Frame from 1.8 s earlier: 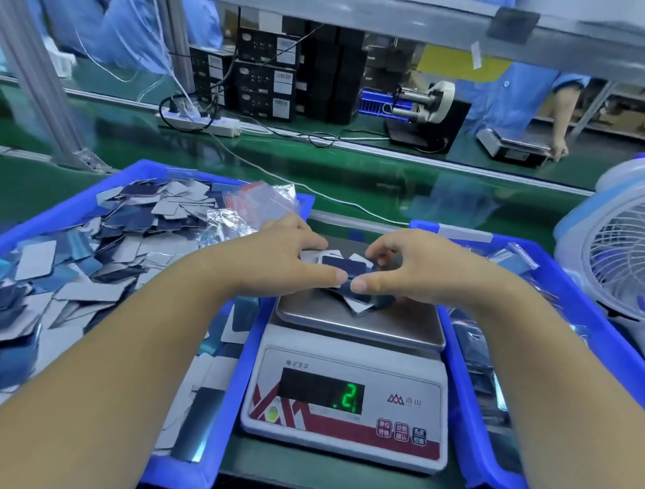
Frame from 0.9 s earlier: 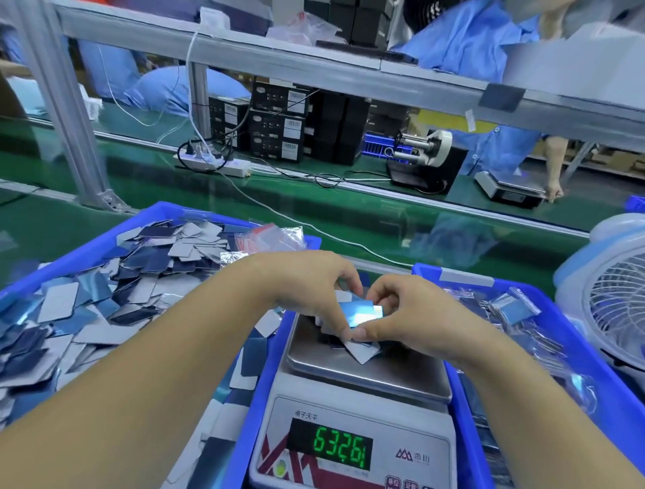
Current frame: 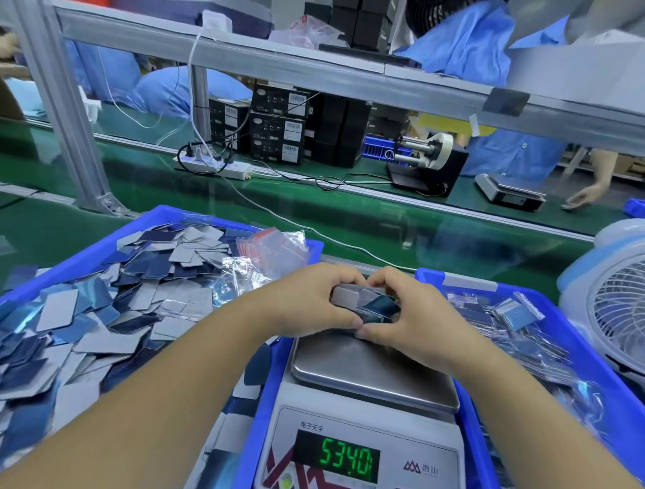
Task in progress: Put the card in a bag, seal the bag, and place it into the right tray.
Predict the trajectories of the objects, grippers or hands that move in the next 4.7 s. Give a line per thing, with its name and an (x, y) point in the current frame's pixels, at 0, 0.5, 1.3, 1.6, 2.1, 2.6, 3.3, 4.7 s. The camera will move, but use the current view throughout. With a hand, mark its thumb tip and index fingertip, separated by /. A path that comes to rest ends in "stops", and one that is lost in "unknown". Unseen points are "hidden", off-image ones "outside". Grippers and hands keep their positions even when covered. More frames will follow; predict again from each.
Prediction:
stack of blue and white cards: (365, 303) (371, 300) (365, 301) (367, 299) (382, 306) (370, 302) (360, 300) (359, 297)
left hand: (363, 321)/(372, 301) (362, 316)/(372, 283) (338, 274)/(362, 271) (336, 281)/(369, 276) (384, 275)/(380, 253) (366, 260)/(390, 262) (343, 275)/(356, 280) (354, 309)/(353, 307)
right hand: (352, 331)/(365, 292) (356, 322)/(358, 296) (358, 313)/(365, 304) (357, 314)/(362, 301) (354, 313)/(353, 299) (350, 321)/(354, 283) (353, 320)/(367, 289) (365, 293)/(364, 277)

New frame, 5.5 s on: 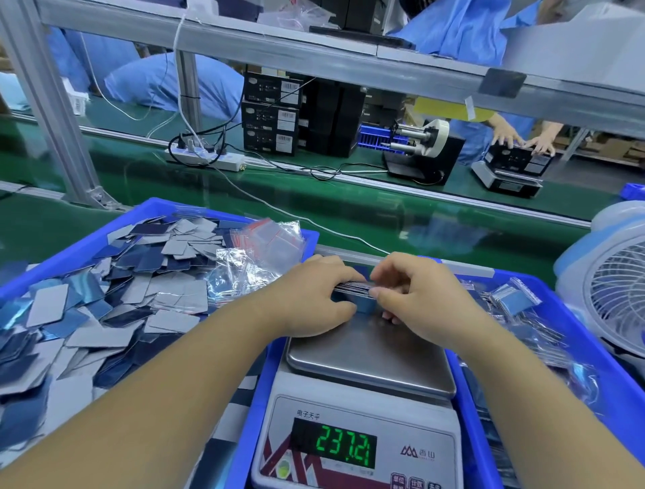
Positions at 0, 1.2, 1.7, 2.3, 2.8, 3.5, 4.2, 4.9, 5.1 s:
stack of blue and white cards: (357, 294) (359, 300) (355, 282) (368, 307) stops
small clear zip bag: hidden hidden hidden (276, 249) (277, 250) (373, 265) (349, 240) (318, 228) (322, 231)
left hand: (353, 301)/(370, 280) (349, 285)/(378, 246) (299, 239)/(311, 232) (263, 278)/(255, 284) (270, 261)/(265, 271) (355, 278)/(369, 262) (365, 288)/(374, 284) (341, 255)/(337, 256) (338, 261)/(343, 252)
right hand: (372, 289)/(372, 287) (356, 309)/(355, 300) (356, 298)/(353, 276) (368, 289)/(374, 286) (373, 285)/(378, 286) (372, 260)/(387, 261) (359, 270)/(371, 276) (356, 303)/(379, 312) (357, 310)/(379, 310)

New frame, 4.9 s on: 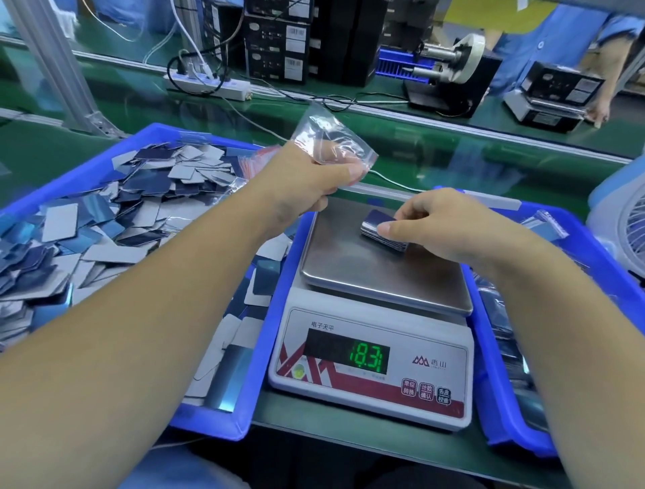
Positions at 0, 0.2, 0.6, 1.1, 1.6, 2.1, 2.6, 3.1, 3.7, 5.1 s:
stack of blue and white cards: (384, 230) (386, 230) (376, 221) (387, 183) (398, 169) (403, 159) (410, 157) (396, 176) (392, 169) (365, 157)
small clear zip bag: (334, 141) (338, 146) (341, 150) (334, 142) (343, 138) (335, 146) (337, 144) (341, 154) (343, 150) (351, 140)
left hand: (358, 173)/(354, 173) (355, 180)/(360, 172) (365, 159)/(340, 189) (366, 154)/(357, 176) (368, 161)/(371, 167) (378, 153)/(366, 179) (367, 157)/(380, 162) (373, 170)/(380, 170) (371, 162)/(376, 167) (385, 182)/(385, 178)
right hand: (373, 224)/(396, 235) (373, 231)/(397, 233) (362, 235)/(375, 213) (373, 203)/(379, 187) (385, 190)/(392, 174) (385, 185)/(408, 167) (394, 176)/(405, 161) (378, 191)/(382, 182) (372, 194)/(387, 176) (381, 191)/(392, 175)

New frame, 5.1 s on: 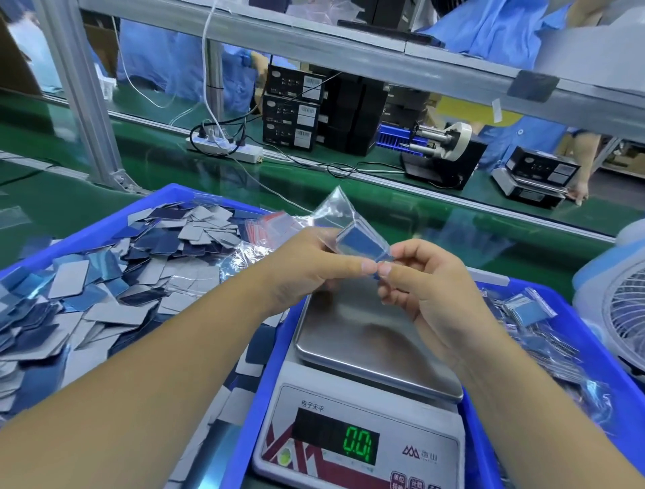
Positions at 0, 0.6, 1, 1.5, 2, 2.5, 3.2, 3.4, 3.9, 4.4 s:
stack of blue and white cards: (361, 243) (352, 244) (344, 247) (368, 267) (365, 293) (369, 294) (369, 307) (369, 307) (369, 311) (375, 314)
small clear zip bag: (350, 226) (349, 230) (350, 234) (370, 259) (366, 285) (371, 286) (370, 300) (370, 301) (370, 305) (376, 307)
left hand: (379, 267)/(379, 263) (378, 266)/(383, 257) (383, 269)/(389, 260) (376, 260)/(388, 242) (367, 263)/(368, 257) (357, 256)/(352, 257) (366, 268)/(364, 271) (369, 270)/(366, 271) (376, 274)/(373, 274) (373, 277)/(362, 281)
right hand: (375, 271)/(386, 259) (376, 265)/(381, 259) (379, 256)/(376, 258) (391, 252)/(397, 256) (383, 266)/(388, 269) (396, 266)/(417, 252) (384, 275)/(399, 264) (380, 276)/(397, 264) (380, 277)/(395, 263) (388, 282)/(404, 272)

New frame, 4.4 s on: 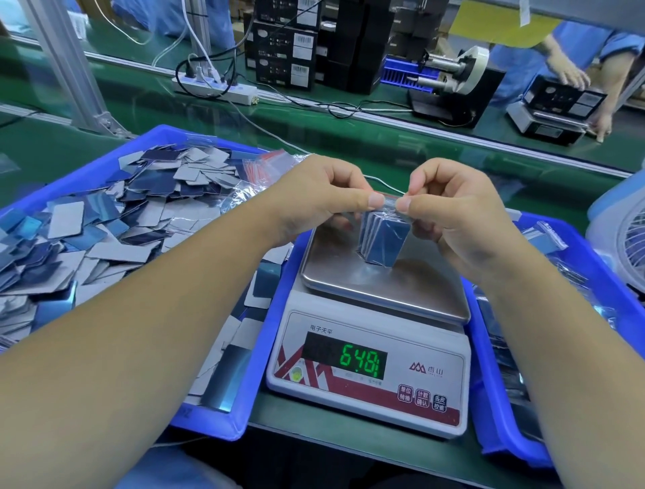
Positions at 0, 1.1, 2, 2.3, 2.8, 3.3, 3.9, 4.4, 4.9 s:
stack of blue and white cards: (383, 239) (383, 259) (383, 259) (378, 252) (541, 358) (541, 358) hidden hidden hidden
small clear zip bag: (384, 232) (383, 256) (383, 256) (378, 249) (541, 351) (541, 351) hidden hidden hidden
left hand: (380, 204)/(369, 208) (342, 190)/(354, 194) (344, 191)/(353, 174) (344, 191)/(356, 178) (319, 191)/(334, 183) (313, 188)/(330, 181) (309, 201)/(324, 198) (536, 307)/(556, 282) (573, 367)/(561, 277)
right hand: (396, 207)/(414, 194) (392, 216)/(388, 220) (378, 216)/(384, 217) (354, 265)/(357, 235) (492, 222)/(499, 214) (528, 299)/(528, 288) (546, 353)/(551, 354) (534, 344)/(542, 315) (575, 350)/(567, 322)

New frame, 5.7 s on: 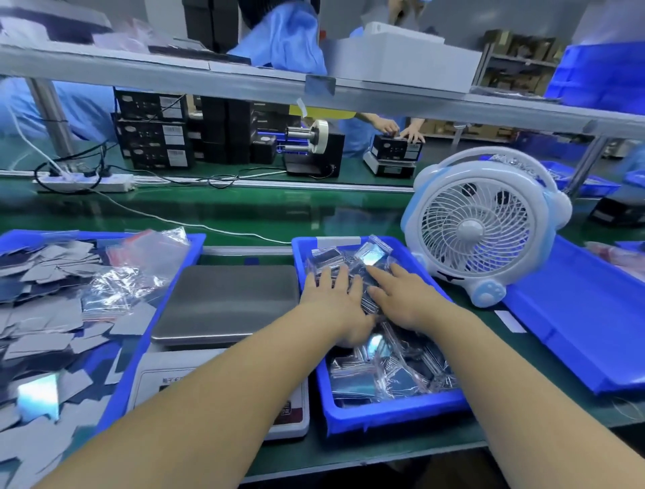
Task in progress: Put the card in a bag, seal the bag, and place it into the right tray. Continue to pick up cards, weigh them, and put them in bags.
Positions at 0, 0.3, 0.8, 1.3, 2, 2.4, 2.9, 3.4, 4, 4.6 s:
handful of white cards: hidden hidden hidden (68, 432) (68, 432) (70, 438) (81, 416) (121, 325) (109, 252) (243, 282)
left hand: (380, 313)/(356, 272) (380, 321)/(367, 285) (188, 287)/(180, 298) (65, 324)/(76, 320) (92, 407)/(77, 382) (106, 414)/(55, 408) (61, 435)/(52, 405) (88, 336)/(101, 325) (94, 262)/(103, 242) (223, 276)/(239, 256)
right hand: (369, 286)/(369, 264) (380, 268)/(374, 259) (191, 257)/(189, 267) (158, 301)/(157, 310) (131, 324)/(124, 334) (137, 318)/(131, 330) (138, 322)/(131, 332) (154, 297)/(148, 306) (189, 255)/(185, 267) (256, 241)/(250, 252)

